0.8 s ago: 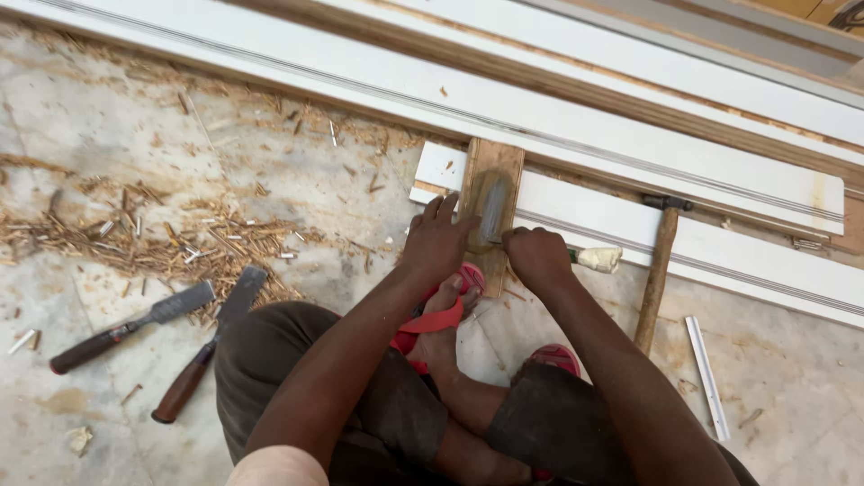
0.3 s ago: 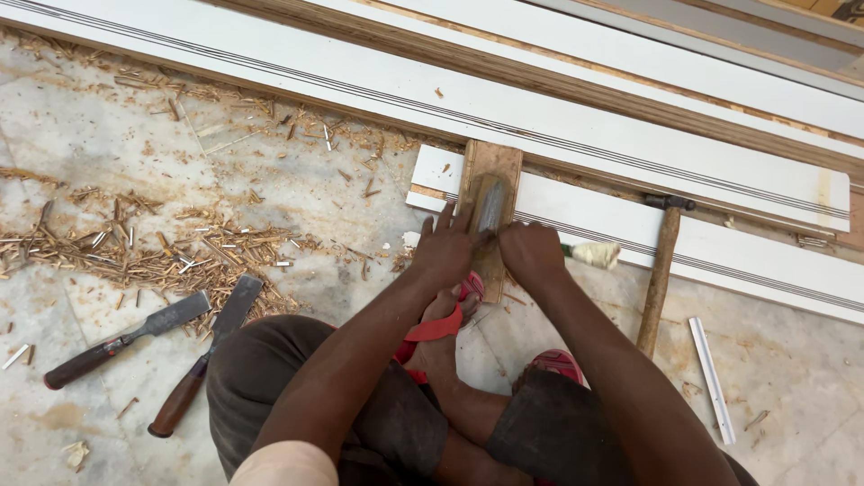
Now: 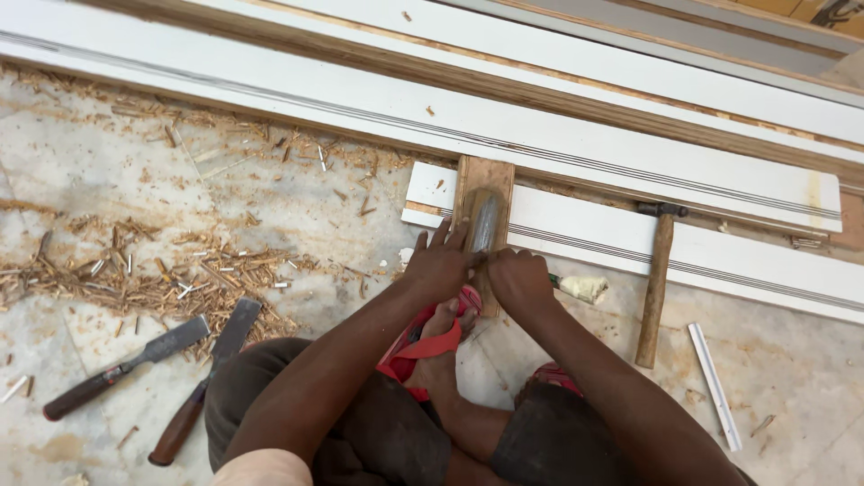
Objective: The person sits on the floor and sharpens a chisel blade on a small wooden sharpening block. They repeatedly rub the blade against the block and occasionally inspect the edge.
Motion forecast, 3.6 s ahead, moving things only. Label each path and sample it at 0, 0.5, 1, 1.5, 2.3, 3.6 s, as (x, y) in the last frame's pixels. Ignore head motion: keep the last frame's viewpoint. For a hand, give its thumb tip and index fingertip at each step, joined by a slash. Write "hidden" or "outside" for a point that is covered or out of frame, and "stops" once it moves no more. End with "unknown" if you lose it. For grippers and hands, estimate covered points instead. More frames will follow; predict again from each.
chisel with white-wrapped handle: (543, 275) (547, 256) (545, 266) (538, 267) (552, 258) (571, 226)
left hand: (469, 272)/(484, 252) (478, 265)/(486, 237) (481, 274)/(488, 244) (458, 262)/(462, 230) (495, 266)/(502, 231) (514, 242)/(480, 183)
right hand: (500, 271)/(503, 266) (503, 253)/(507, 252) (495, 265)/(502, 264) (505, 257)/(517, 257) (512, 244)/(517, 243) (551, 204)/(557, 208)

